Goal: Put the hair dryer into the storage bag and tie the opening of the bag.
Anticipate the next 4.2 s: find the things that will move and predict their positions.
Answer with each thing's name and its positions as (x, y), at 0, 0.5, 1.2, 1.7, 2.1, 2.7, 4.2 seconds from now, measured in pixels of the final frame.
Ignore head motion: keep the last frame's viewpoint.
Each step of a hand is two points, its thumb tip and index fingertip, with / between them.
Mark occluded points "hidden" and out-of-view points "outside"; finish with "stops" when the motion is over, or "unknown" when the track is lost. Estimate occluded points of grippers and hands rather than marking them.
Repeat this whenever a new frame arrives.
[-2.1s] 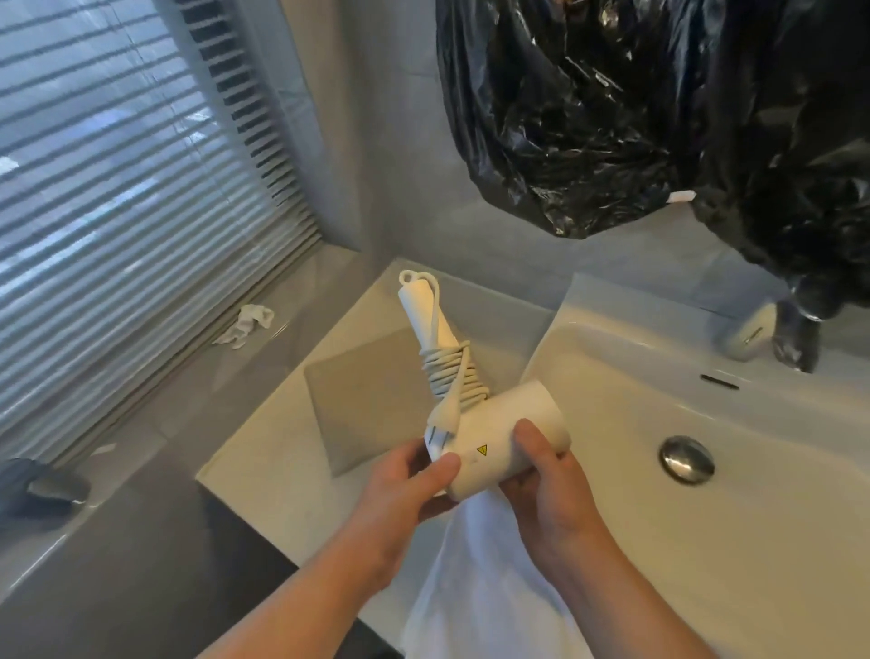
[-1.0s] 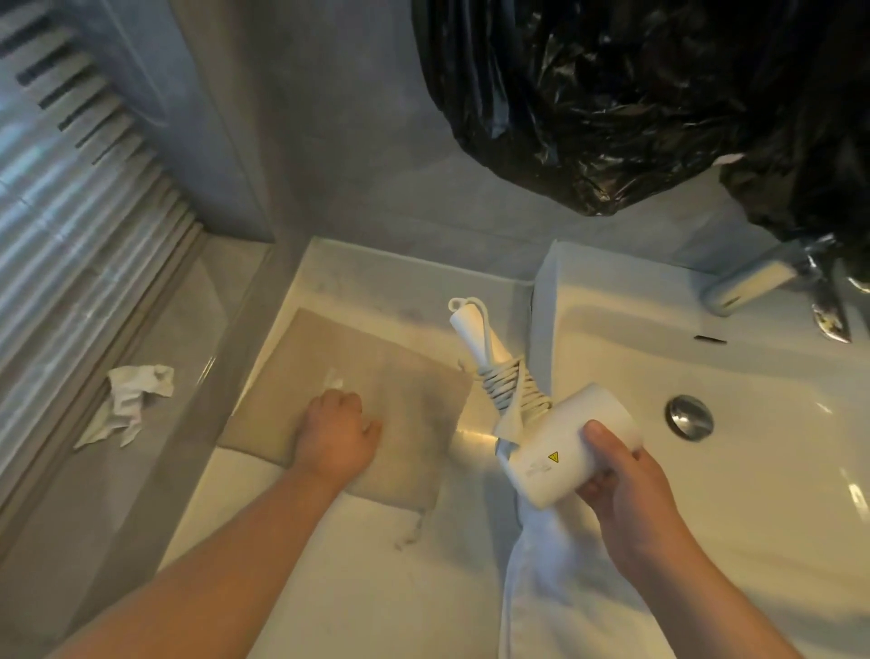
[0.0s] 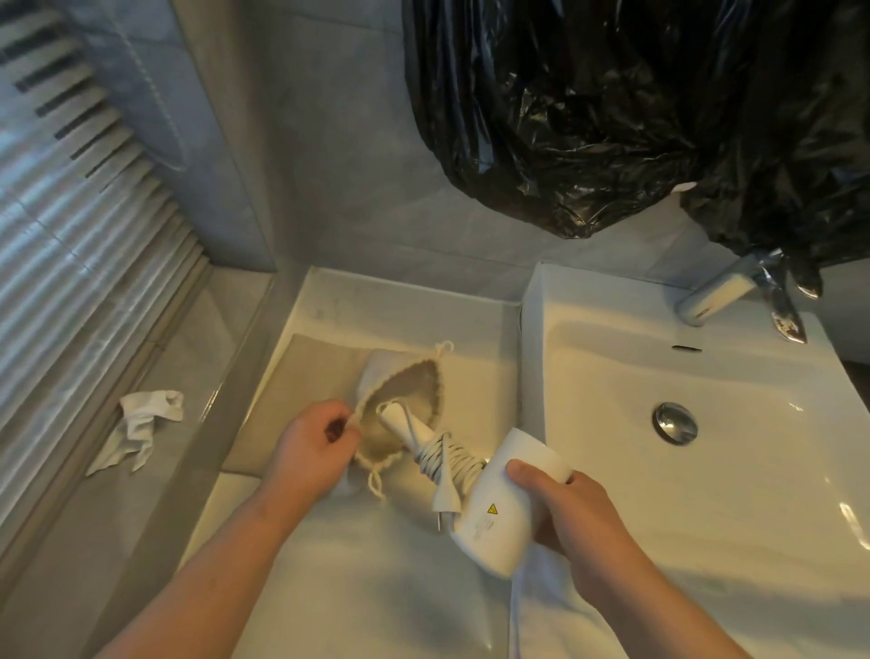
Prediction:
white hair dryer with wrapped cord: (489, 492) (449, 479) (450, 468) (454, 473) (422, 481) (410, 486) (391, 463)
beige drawstring storage bag: (333, 398) (337, 425) (333, 420) (336, 421) (336, 425) (339, 428) (369, 392)
left hand: (356, 429)/(350, 440) (370, 484)/(380, 483) (351, 492)/(372, 468) (369, 492)/(378, 478) (364, 522)/(389, 491) (364, 524)/(369, 525) (317, 486)/(325, 472)
right hand: (508, 470)/(516, 474) (461, 451)/(471, 462) (463, 434)/(470, 447) (468, 443)/(473, 454) (432, 451)/(428, 460) (423, 457)/(415, 465) (388, 483)/(429, 424)

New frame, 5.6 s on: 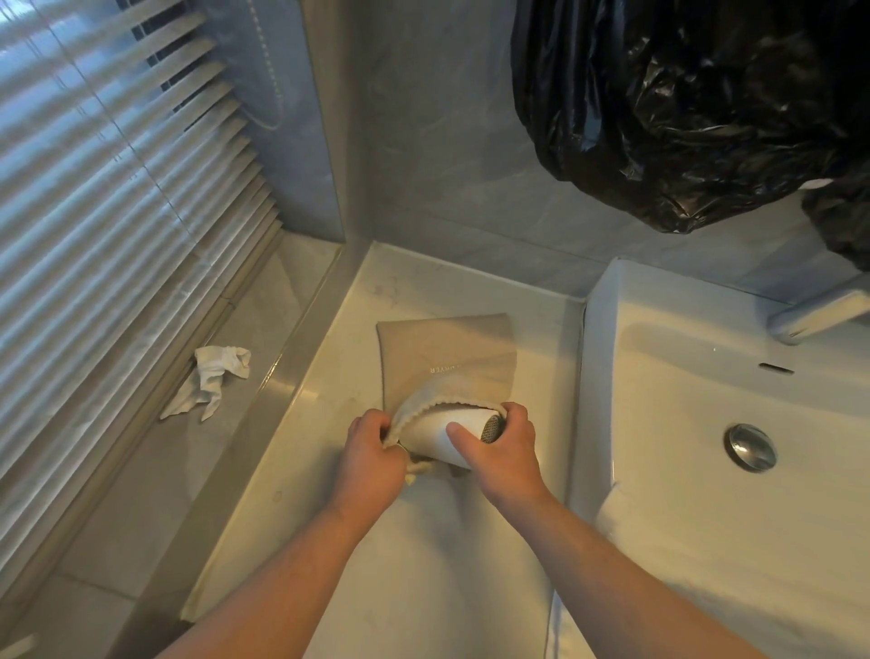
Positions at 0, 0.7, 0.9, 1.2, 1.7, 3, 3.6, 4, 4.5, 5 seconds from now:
white hair dryer with wrapped cord: (439, 432) (467, 476) (469, 478) hidden hidden hidden hidden hidden hidden hidden
beige drawstring storage bag: (446, 370) (448, 393) (449, 393) (451, 400) (450, 402) (448, 405) (442, 395) (443, 401) (445, 396) (447, 391)
left hand: (385, 452)/(395, 441) (380, 481)/(388, 458) (382, 486)/(385, 472) (369, 488)/(379, 475) (412, 435)/(403, 452) (383, 457)/(376, 477) (320, 440)/(311, 463) (339, 459)/(346, 451) (364, 450)/(360, 459) (332, 456)/(331, 465)
right hand: (451, 426)/(490, 402) (453, 486)/(483, 454) (458, 499)/(492, 461) (504, 471)/(516, 479) (490, 445)/(489, 474) (494, 456)/(496, 481) (520, 475)/(531, 498) (494, 492)/(506, 502) (489, 480)/(498, 496) (518, 493)/(515, 505)

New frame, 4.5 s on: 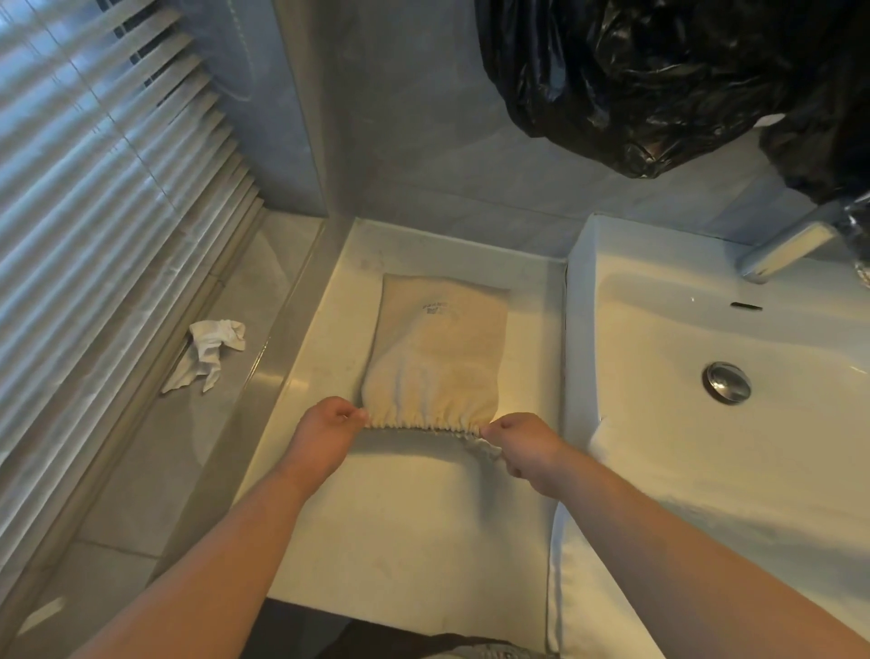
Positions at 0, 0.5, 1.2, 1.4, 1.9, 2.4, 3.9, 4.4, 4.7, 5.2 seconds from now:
beige drawstring storage bag: (438, 355) (439, 351) (440, 352) (443, 349) (423, 352) (422, 368) outside outside outside outside
left hand: (363, 412)/(361, 420) (333, 421)/(333, 429) (391, 425)/(387, 444) (388, 394)/(380, 383) (453, 399)/(441, 394) (369, 336)/(362, 360) (869, 525)/(846, 516) outside outside outside
right hand: (484, 429)/(494, 441) (513, 441)/(511, 452) (468, 428)/(477, 446) (481, 423)/(482, 435) (505, 359)/(519, 347) (484, 342)/(489, 356) outside outside outside outside

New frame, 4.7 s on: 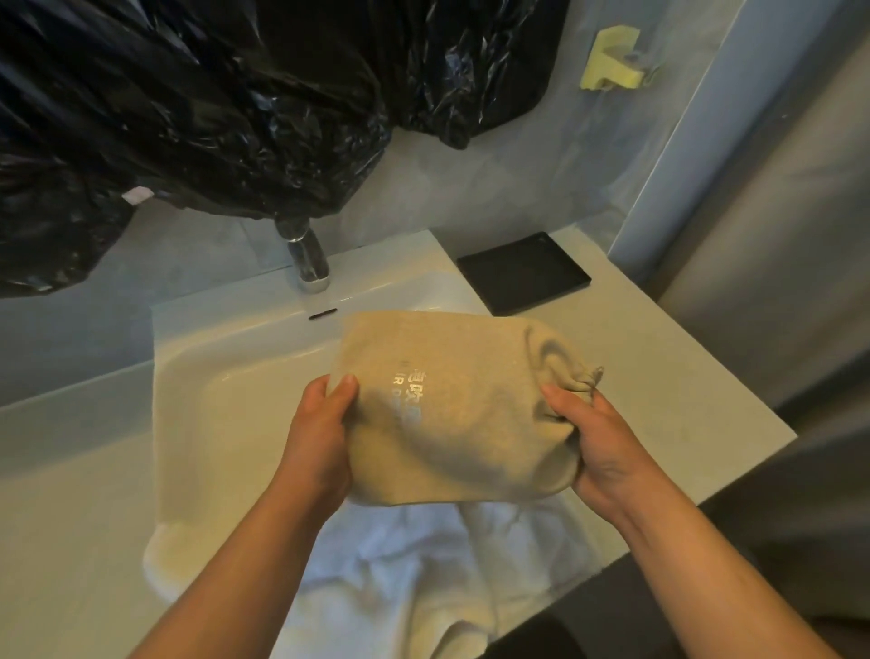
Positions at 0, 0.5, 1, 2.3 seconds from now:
beige drawstring storage bag: (459, 408) (597, 315) (634, 276) (534, 264)
left hand: (349, 373)/(357, 370) (511, 301)/(502, 302) (569, 282)/(564, 277) (492, 269)/(490, 265)
right hand: (539, 391)/(531, 367) (665, 286)/(650, 275) (679, 254)/(671, 244) (562, 241)/(560, 238)

